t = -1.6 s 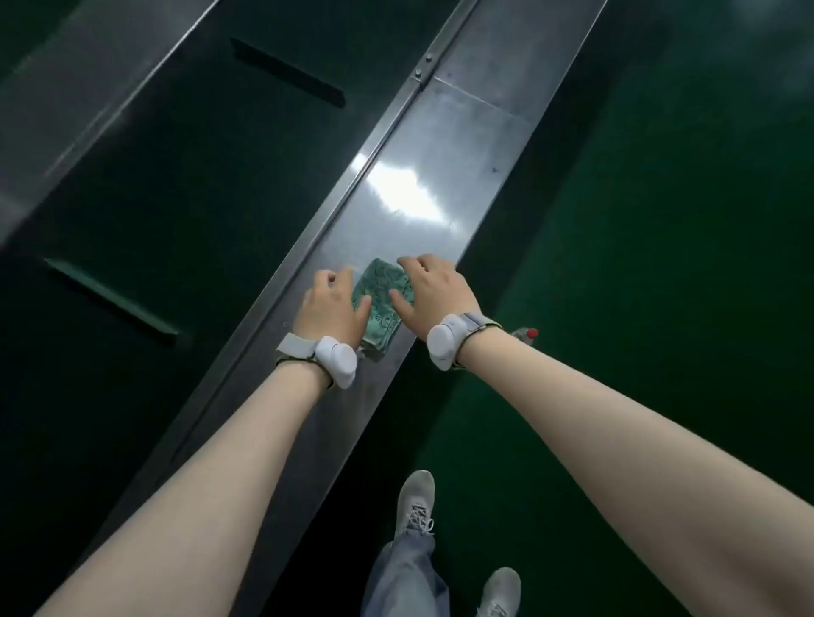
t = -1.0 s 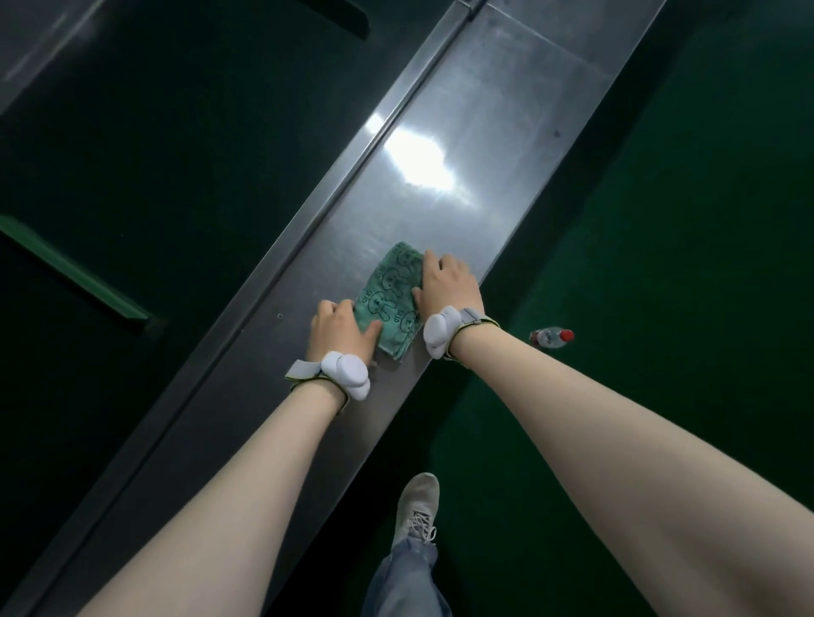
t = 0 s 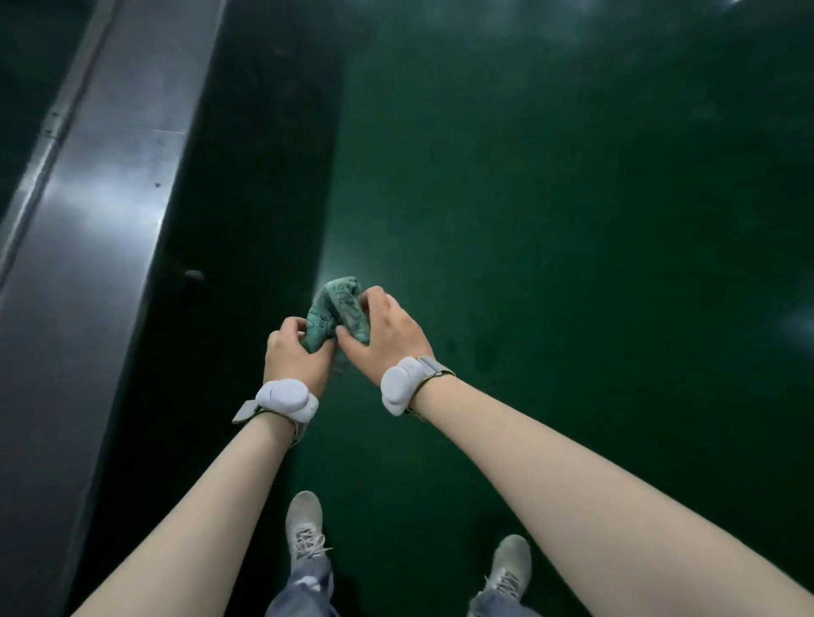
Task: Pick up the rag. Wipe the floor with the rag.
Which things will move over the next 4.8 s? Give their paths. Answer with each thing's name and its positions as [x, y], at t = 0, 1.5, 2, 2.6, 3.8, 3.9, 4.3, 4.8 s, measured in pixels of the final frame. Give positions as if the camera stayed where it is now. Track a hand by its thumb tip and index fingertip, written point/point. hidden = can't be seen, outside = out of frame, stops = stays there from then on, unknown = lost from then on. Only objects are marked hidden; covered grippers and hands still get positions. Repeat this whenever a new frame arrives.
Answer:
green patterned rag: [336, 312] [487, 343] [480, 371] [474, 375] [456, 323] [457, 326] [467, 363] [478, 317]
left hand: [335, 336]/[316, 333] [472, 330]/[462, 328] [469, 358]/[462, 357] [467, 364]/[460, 358] [448, 308]/[437, 308] [448, 311]/[437, 312] [457, 348]/[448, 353] [469, 303]/[462, 301]
right hand: [342, 326]/[366, 308] [503, 349]/[512, 336] [490, 375]/[499, 368] [484, 368]/[493, 365] [469, 314]/[470, 311] [469, 316]/[472, 315] [479, 354]/[482, 356] [487, 307]/[491, 306]

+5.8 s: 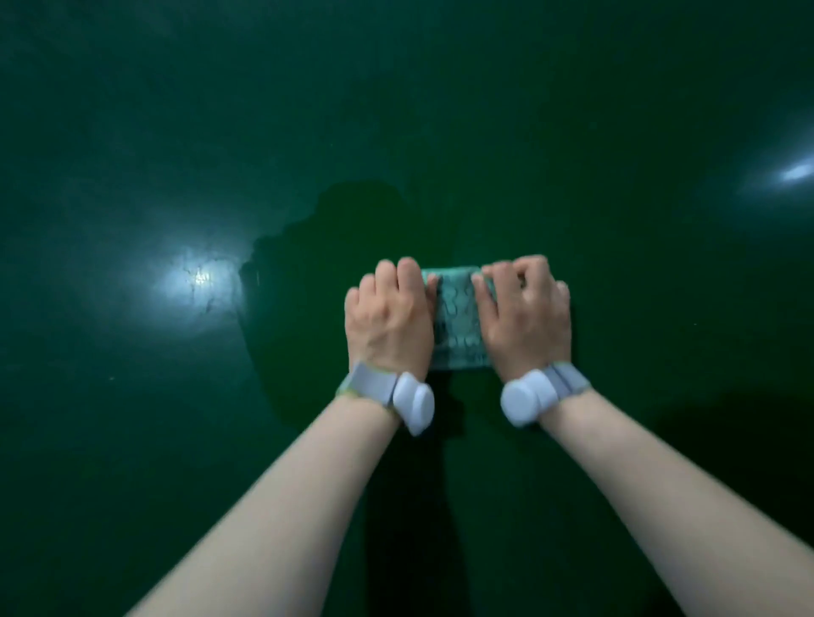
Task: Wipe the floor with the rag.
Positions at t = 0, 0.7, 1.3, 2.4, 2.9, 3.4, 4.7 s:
green patterned rag: [458, 317] [483, 347] [427, 227] [238, 234] [277, 380] [307, 193] [248, 287]
left hand: [419, 273]/[398, 284] [452, 299]/[428, 309] [400, 184]/[371, 182] [192, 197]/[158, 194] [231, 355]/[213, 370] [263, 163]/[243, 156] [208, 251]/[180, 264]
right hand: [485, 276]/[496, 282] [519, 314]/[527, 318] [452, 181]/[469, 181] [246, 182]/[261, 174] [300, 329]/[316, 337] [313, 140]/[332, 136] [271, 238]/[291, 240]

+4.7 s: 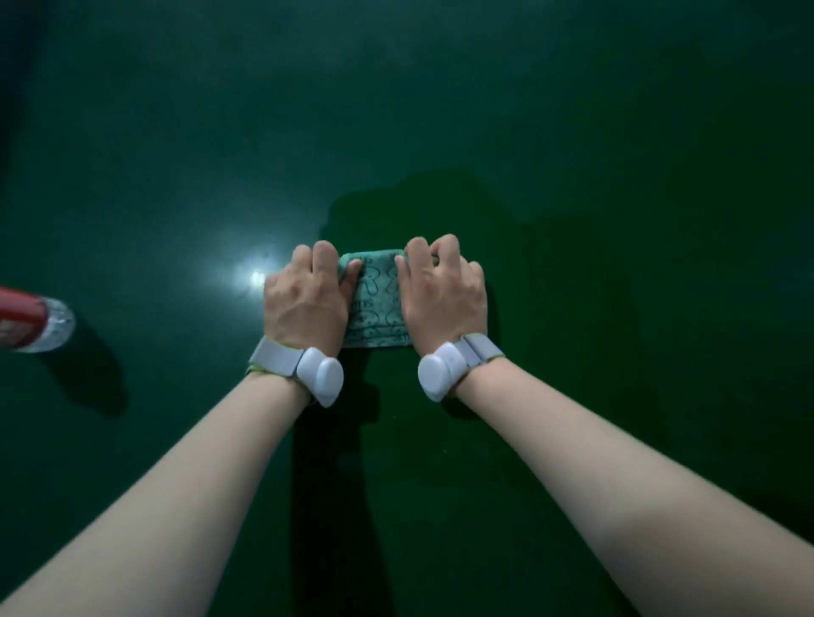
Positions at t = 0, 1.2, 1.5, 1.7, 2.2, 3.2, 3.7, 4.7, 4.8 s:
green patterned rag: [376, 298] [327, 382] [373, 483] [434, 375] [503, 307] [512, 255] [634, 537] [527, 438] [518, 390]
left hand: [350, 259]/[321, 267] [285, 348]/[264, 361] [335, 448]/[314, 461] [397, 332]/[376, 347] [470, 266]/[443, 268] [486, 217]/[455, 216] [596, 493]/[581, 505] [498, 397]/[472, 412] [491, 343]/[468, 358]
right hand: [409, 257]/[423, 261] [356, 333]/[369, 344] [401, 433]/[415, 440] [460, 327]/[473, 336] [539, 269]/[552, 273] [546, 217]/[561, 220] [672, 504]/[679, 495] [563, 401]/[572, 403] [555, 347]/[562, 356]

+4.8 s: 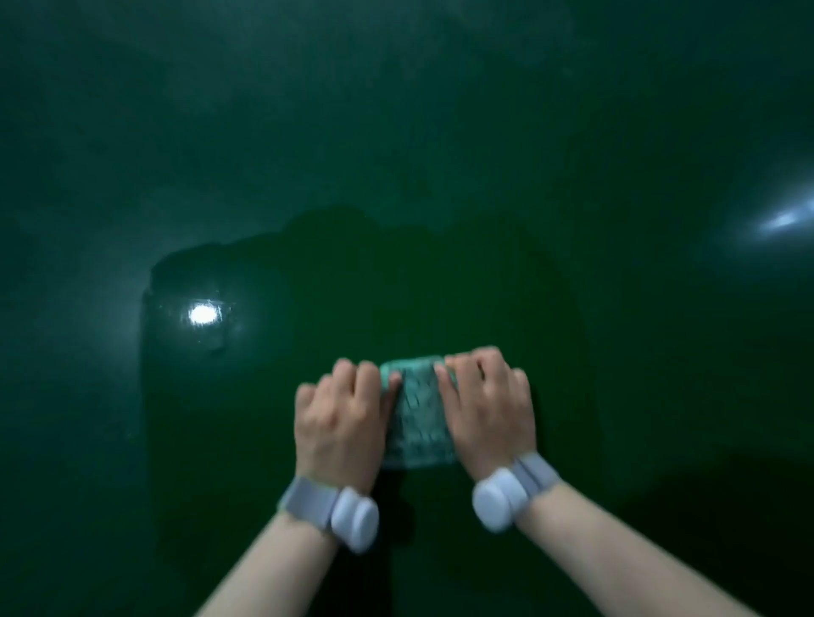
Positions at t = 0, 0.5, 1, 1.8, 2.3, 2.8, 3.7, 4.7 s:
green patterned rag: [417, 412] [378, 214] [415, 339] [434, 390] [363, 306] [366, 325] [369, 554] [294, 327]
left hand: [386, 371]/[366, 389] [347, 182]/[325, 181] [381, 303]/[355, 313] [402, 346]/[374, 360] [332, 273]/[302, 284] [333, 291]/[304, 305] [329, 518]/[310, 534] [267, 324]/[243, 291]
right hand: [446, 364]/[457, 371] [395, 169]/[411, 163] [441, 303]/[458, 309] [462, 348]/[477, 354] [382, 260]/[398, 259] [390, 283]/[409, 283] [395, 499]/[410, 492] [308, 312]/[325, 271]

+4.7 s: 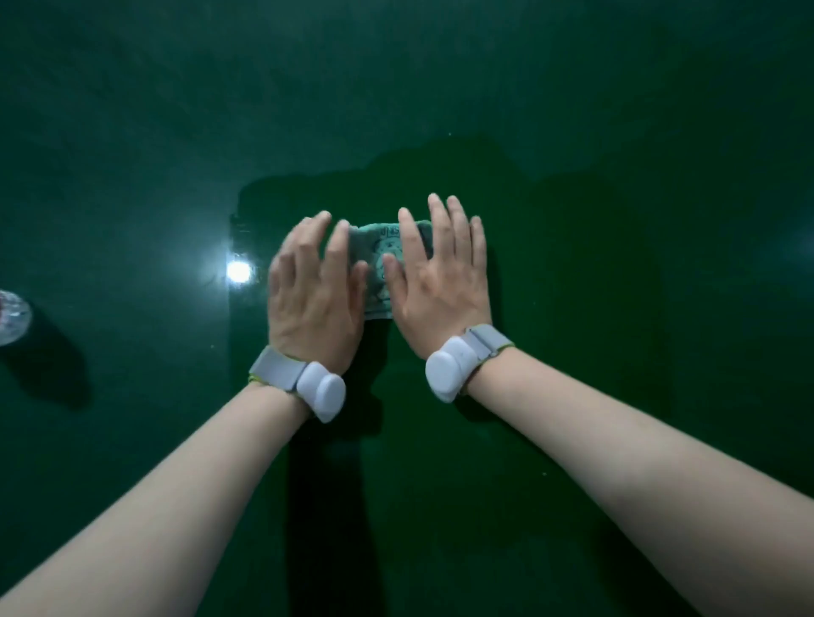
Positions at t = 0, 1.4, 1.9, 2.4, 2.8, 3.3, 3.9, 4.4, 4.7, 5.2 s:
green patterned rag: [378, 268] [375, 113] [340, 152] [280, 210] [330, 177] [519, 189] [538, 194] [533, 203] [529, 226] [520, 330]
left hand: [354, 261]/[333, 226] [362, 119]/[344, 82] [324, 158]/[305, 120] [258, 229]/[236, 189] [308, 192]/[285, 154] [499, 209]/[483, 162] [516, 216]/[502, 166] [521, 238]/[494, 183] [502, 211]/[481, 213] [480, 317]/[460, 300]
right hand: [394, 255]/[412, 217] [370, 113]/[380, 72] [335, 154]/[345, 110] [270, 219]/[274, 170] [322, 184]/[324, 138] [514, 193]/[522, 147] [531, 198]/[544, 156] [536, 201]/[540, 165] [574, 207]/[591, 168] [556, 310]/[573, 304]

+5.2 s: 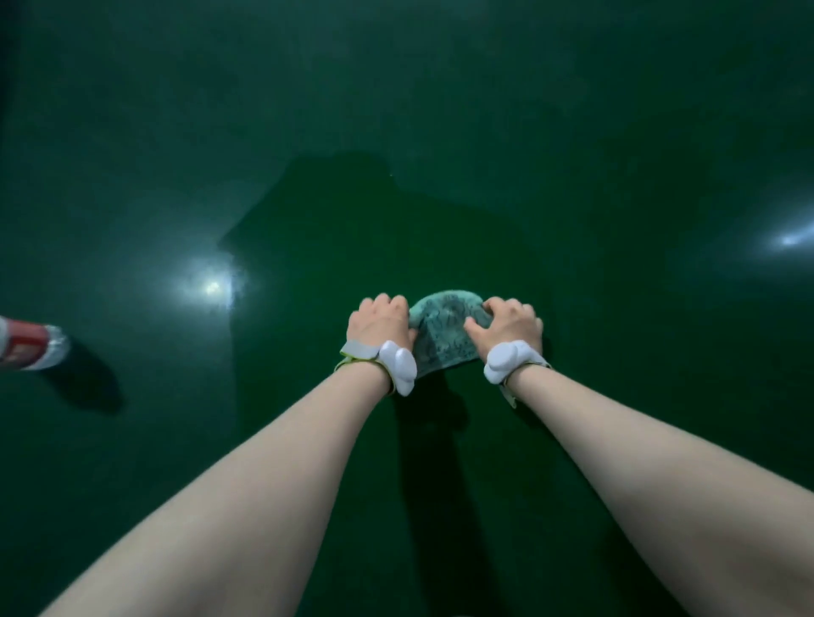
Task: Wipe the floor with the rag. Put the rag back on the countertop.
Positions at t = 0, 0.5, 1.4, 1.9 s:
green patterned rag: [445, 331] [429, 399] hidden hidden
left hand: [415, 323]/[402, 311] [288, 363]/[283, 329] unknown
right hand: [469, 316]/[484, 311] [525, 333]/[540, 320] unknown

